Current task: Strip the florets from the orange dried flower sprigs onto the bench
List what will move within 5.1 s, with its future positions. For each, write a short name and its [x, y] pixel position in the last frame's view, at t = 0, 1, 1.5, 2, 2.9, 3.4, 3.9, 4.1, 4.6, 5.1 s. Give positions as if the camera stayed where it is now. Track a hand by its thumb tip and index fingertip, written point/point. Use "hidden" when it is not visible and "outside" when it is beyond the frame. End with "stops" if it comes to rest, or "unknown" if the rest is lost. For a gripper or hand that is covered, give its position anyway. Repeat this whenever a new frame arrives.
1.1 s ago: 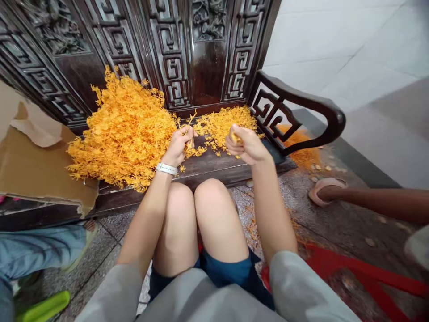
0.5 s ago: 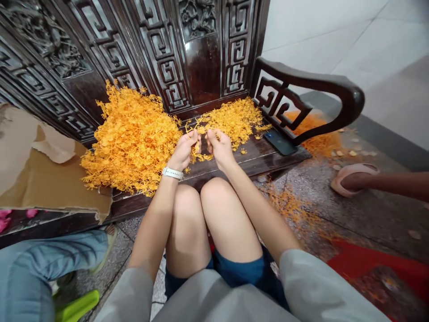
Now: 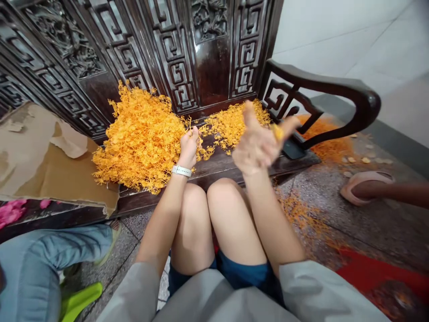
orange dried flower sprig: [200, 141] [202, 141] [199, 144] [194, 144] [204, 148] [201, 152] [201, 146] [202, 141] [192, 146] [196, 147]
small orange floret: hidden hidden hidden hidden hidden hidden hidden [204, 150] [175, 243] hidden
left hand: [196, 123]/[198, 136] [185, 117]/[191, 131] [194, 124]/[192, 131] [181, 121]/[187, 132] [209, 124]/[209, 140] [203, 120]/[203, 138] [191, 120]/[194, 134] [192, 119]/[198, 131] [187, 124]/[189, 136] [180, 122]/[184, 132]
right hand: [214, 157]/[221, 166] [235, 132]/[228, 132] [211, 150]/[211, 159] [235, 135]/[220, 140] [214, 143]/[214, 144] [204, 169]/[210, 169] [232, 136]/[223, 140] [207, 151]/[215, 145] [195, 245]/[191, 229] [220, 143]/[223, 147]

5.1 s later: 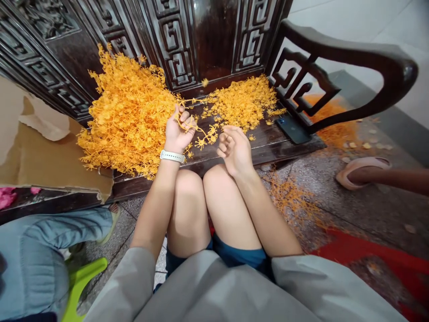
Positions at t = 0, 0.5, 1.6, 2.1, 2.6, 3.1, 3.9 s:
orange dried flower sprig: [194, 130] [192, 133] [185, 130] [187, 129] [186, 127] [187, 127] [198, 121]
left hand: [174, 99]/[180, 112] [179, 114]/[178, 119] [174, 113]/[174, 117] [170, 110]/[170, 110] [173, 111]/[172, 114] [178, 99]/[181, 110] [196, 108]/[200, 101]
right hand: [222, 124]/[224, 129] [210, 240]/[203, 228] [216, 148]/[216, 165] [188, 149]/[192, 153] [193, 245]/[201, 237] [217, 131]/[191, 140] [210, 144]/[210, 130]

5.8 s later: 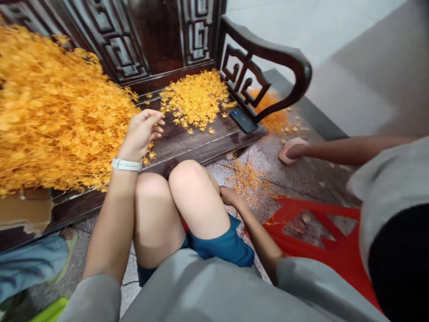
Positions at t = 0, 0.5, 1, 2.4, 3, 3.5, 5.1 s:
orange dried flower sprig: hidden hidden hidden [132, 111] [181, 16] [172, 91] [137, 81]
left hand: [163, 115]/[163, 118] [156, 123]/[157, 123] [139, 144]/[143, 148] [122, 123]/[83, 102] [115, 121]/[79, 108] [177, 105]/[160, 75] [114, 62]/[115, 72]
right hand: [218, 198]/[216, 197] [192, 173]/[185, 163] [179, 179]/[175, 167] [134, 98]/[143, 103] outside/[209, 33] [195, 33]/[186, 79] [144, 72]/[152, 84]

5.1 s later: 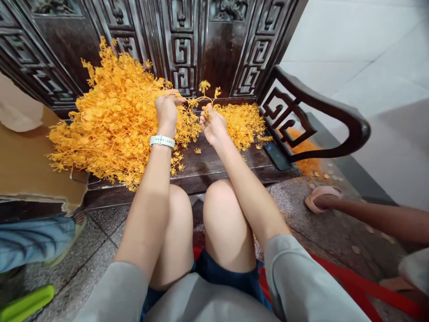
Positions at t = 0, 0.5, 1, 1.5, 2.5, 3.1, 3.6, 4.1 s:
orange dried flower sprig: [193, 104] [193, 107] [195, 104] [202, 116] [203, 119] [198, 132] [206, 129] [194, 128]
left hand: [182, 87]/[179, 94] [214, 120]/[205, 115] [207, 113]/[204, 110] [220, 109]/[212, 112] [216, 88]/[214, 94] [197, 109]/[194, 108] [214, 94]/[213, 98] [192, 99]/[191, 102]
right hand: [202, 99]/[203, 108] [207, 112]/[213, 110] [214, 97]/[215, 103] [217, 97]/[219, 108] [242, 100]/[242, 102] [300, 69]/[285, 74] [228, 111]/[226, 119] [296, 80]/[279, 77]

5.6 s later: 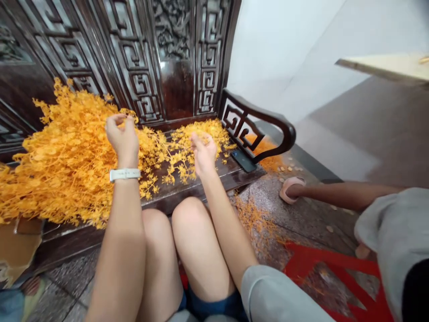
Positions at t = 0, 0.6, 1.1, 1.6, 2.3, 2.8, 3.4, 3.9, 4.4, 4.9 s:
orange dried flower sprig: [184, 159] [191, 161] [199, 177] [205, 175] [218, 156] [226, 145] [209, 129] [200, 118] [166, 107] [191, 124]
right hand: [192, 128]/[198, 131] [190, 131]/[191, 139] [216, 125]/[204, 146] [213, 134]/[205, 148] [233, 132]/[208, 152] [239, 126]/[217, 133] [212, 143]/[208, 150] [203, 142]/[205, 154] [217, 133]/[212, 134] [212, 137]/[211, 146]

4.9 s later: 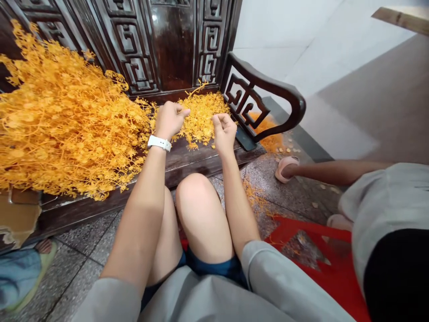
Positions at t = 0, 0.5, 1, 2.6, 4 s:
orange dried flower sprig: [190, 95] [161, 74] [186, 90] hidden hidden
left hand: [191, 110]/[186, 114] [174, 94]/[175, 104] [190, 110]/[188, 118] [183, 103]/[180, 112] [151, 66]/[170, 77]
right hand: [214, 109]/[212, 121] [261, 93]/[234, 89] [210, 110]/[217, 126] [187, 134]/[197, 148] [201, 122]/[197, 127]

